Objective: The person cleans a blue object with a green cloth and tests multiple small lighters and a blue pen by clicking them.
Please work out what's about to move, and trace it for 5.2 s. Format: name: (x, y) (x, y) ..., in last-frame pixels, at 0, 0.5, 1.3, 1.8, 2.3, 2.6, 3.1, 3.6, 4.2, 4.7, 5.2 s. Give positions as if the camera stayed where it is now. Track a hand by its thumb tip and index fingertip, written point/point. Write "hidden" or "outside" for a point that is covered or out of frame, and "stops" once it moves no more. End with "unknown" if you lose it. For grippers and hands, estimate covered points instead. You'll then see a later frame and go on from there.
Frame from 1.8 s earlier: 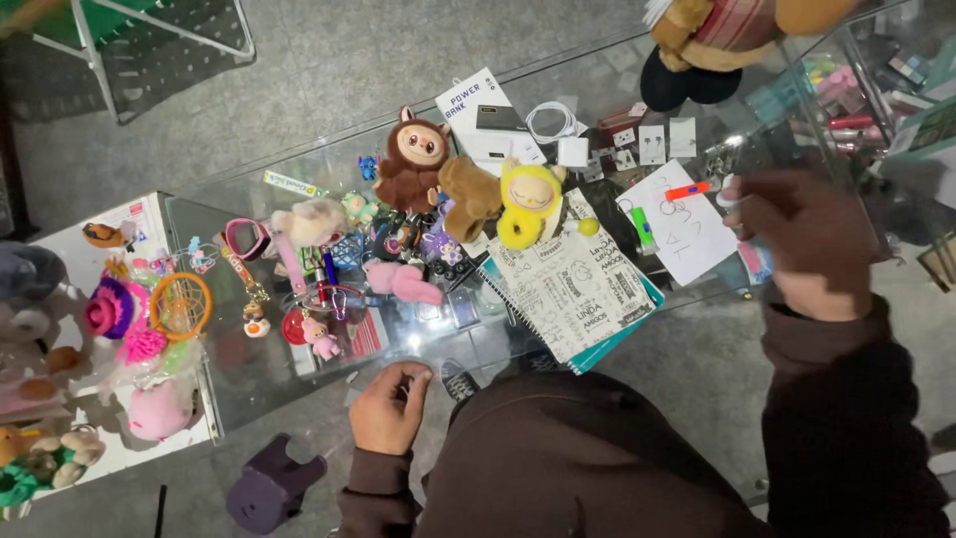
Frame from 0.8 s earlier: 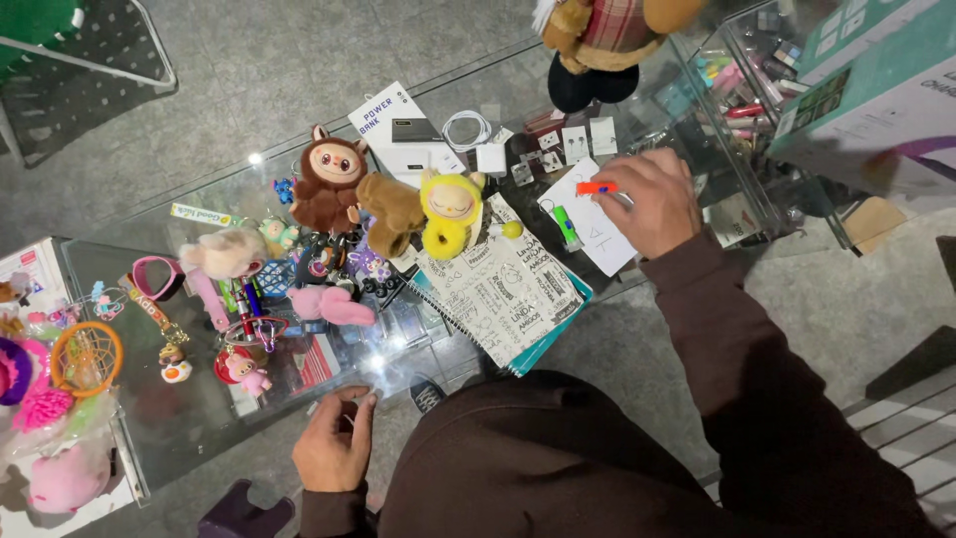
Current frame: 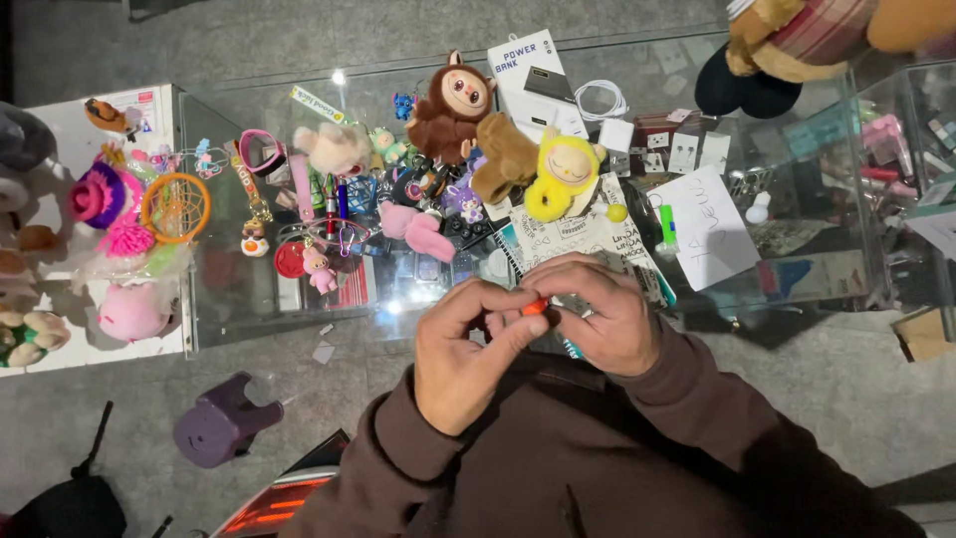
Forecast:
orange mini flashlight keychain: (535, 306) (537, 311) (543, 309) (544, 317) (551, 323) (548, 322) (536, 325) (535, 343) (512, 345) (516, 350) (517, 351)
left hand: (550, 321)/(533, 294) (515, 300)/(534, 295) (515, 307)/(516, 290) (526, 319)/(519, 296) (553, 337)/(555, 323) (547, 334)/(553, 331) (534, 337)/(543, 324) (507, 328)/(503, 293) (513, 349)/(511, 326) (516, 356)/(516, 332) (516, 354)/(517, 334)
right hand: (533, 319)/(534, 297) (536, 314)/(535, 299) (567, 329)/(572, 297) (573, 331)/(572, 306) (566, 319)/(544, 293) (567, 318)/(545, 293) (549, 329)/(534, 309) (536, 330)/(506, 314) (527, 356)/(508, 351) (527, 362)/(511, 360) (525, 362)/(511, 360)

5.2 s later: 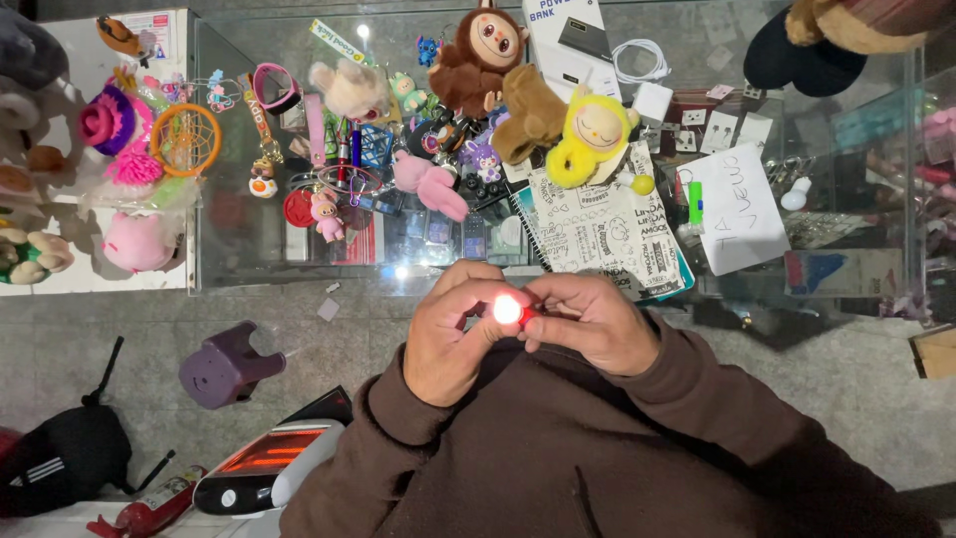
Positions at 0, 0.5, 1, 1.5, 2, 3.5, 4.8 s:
right hand: (528, 329)/(514, 325) (530, 327)/(515, 325) (531, 316)/(512, 305) (526, 312)/(503, 318) (528, 314)/(504, 315) (534, 315)/(511, 312) (533, 322)/(517, 320)

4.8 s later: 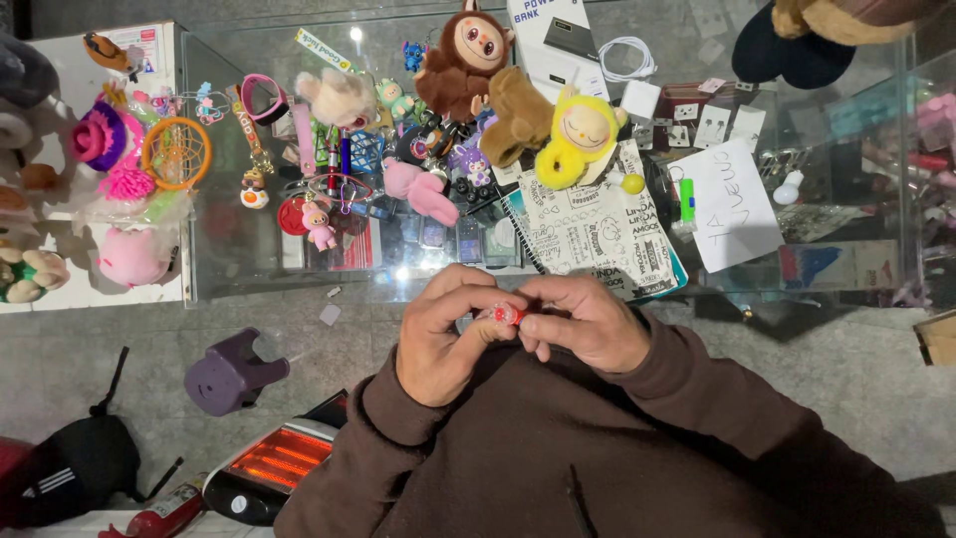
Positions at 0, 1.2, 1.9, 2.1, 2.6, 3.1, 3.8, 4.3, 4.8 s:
orange mini flashlight keychain: (511, 315) (326, 338) (334, 358) (338, 358) (319, 339) (354, 313) (383, 294) stops
left hand: (514, 323)/(519, 301) (307, 340)/(317, 321) (316, 357)/(329, 345) (314, 359)/(329, 345) (311, 339)/(324, 320) (343, 295)/(354, 271) (362, 303)/(380, 289) (359, 305)/(381, 298) (358, 303)/(379, 297)
right hand: (526, 325)/(510, 324) (332, 325)/(339, 335) (333, 342)/(344, 350) (343, 341)/(347, 352) (323, 330)/(327, 339) (356, 313)/(340, 322) (388, 295)/(376, 292) (391, 299)/(375, 295) (386, 300)/(370, 298)

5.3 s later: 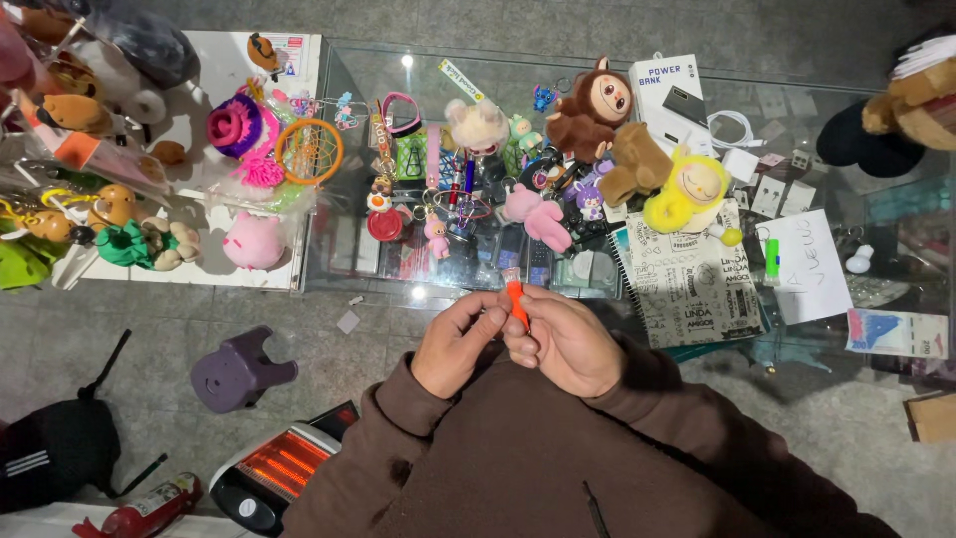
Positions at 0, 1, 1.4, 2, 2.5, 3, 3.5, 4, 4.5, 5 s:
orange mini flashlight keychain: (517, 300) (508, 303) (514, 299) (505, 299) (502, 300) (503, 298) (508, 300) (505, 301) (503, 310) (503, 315)
left hand: (502, 306)/(511, 305) (505, 306)/(512, 294) (508, 314)/(505, 296) (512, 309)/(510, 300) (487, 301)/(494, 296) (492, 297)/(495, 289) (494, 300)/(496, 288) (490, 301)/(492, 288) (498, 302)/(496, 293) (500, 302)/(501, 294)
right hand: (523, 303)/(507, 300) (512, 313)/(493, 310) (516, 312)/(514, 312) (510, 311)/(494, 306) (508, 310)/(487, 308) (507, 304)/(491, 314) (509, 306)/(495, 314) (505, 307)/(490, 313) (498, 318)/(487, 320) (506, 310)/(492, 319)

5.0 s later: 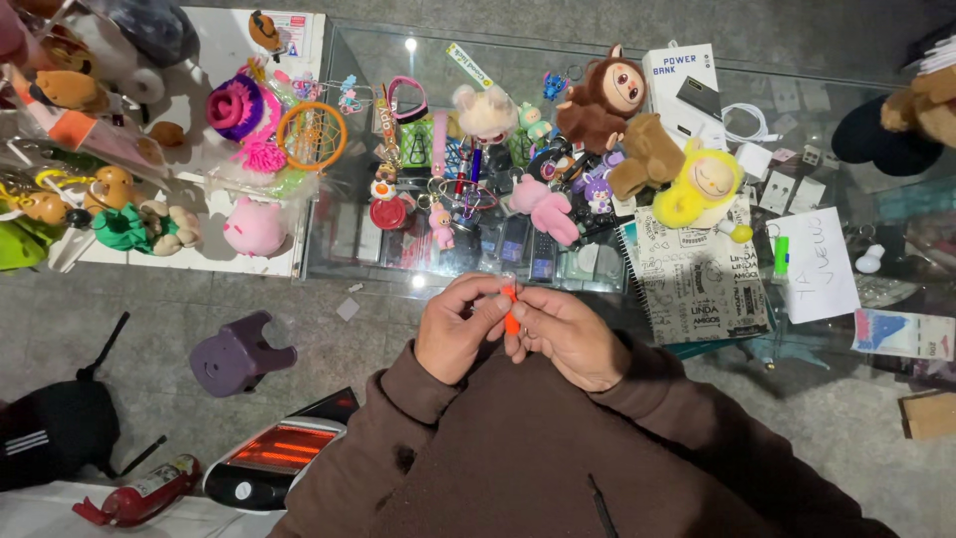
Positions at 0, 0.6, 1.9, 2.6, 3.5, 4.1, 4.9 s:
orange mini flashlight keychain: (509, 309) (527, 301) (513, 296) (483, 295) (484, 300) (486, 301) (431, 341)
green mini flashlight keychain: (781, 257) (781, 257) (562, 295) (522, 307) (524, 309) (530, 317) (485, 306)
left hand: (507, 296)/(508, 288) (521, 289)/(530, 288) (555, 297)/(552, 269) (519, 292)/(528, 281) (510, 285)/(521, 288) (517, 293)/(525, 294) (469, 322)/(461, 301)
right hand: (512, 304)/(498, 313) (672, 299)/(662, 284) (576, 280)/(569, 299) (529, 320)/(515, 328) (524, 321)/(507, 321) (531, 312)/(512, 312) (510, 281)/(506, 267)

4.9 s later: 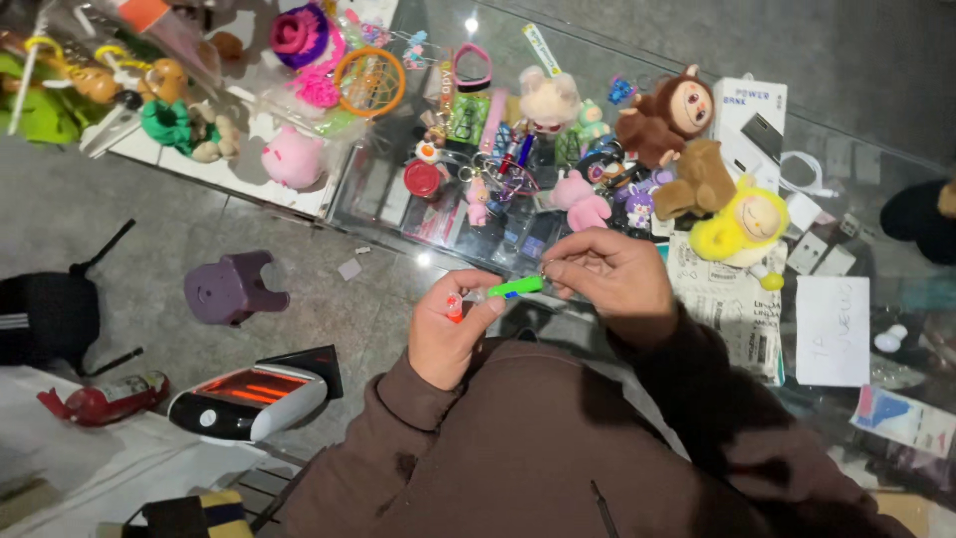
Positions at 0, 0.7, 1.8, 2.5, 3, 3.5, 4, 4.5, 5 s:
orange mini flashlight keychain: (454, 308) (179, 277) hidden hidden hidden hidden hidden hidden hidden
green mini flashlight keychain: (515, 287) (193, 230) hidden hidden hidden hidden hidden hidden hidden
left hand: (497, 298)/(491, 277) (242, 254)/(221, 218) unknown
right hand: (549, 266)/(547, 253) (128, 187)/(109, 169) unknown

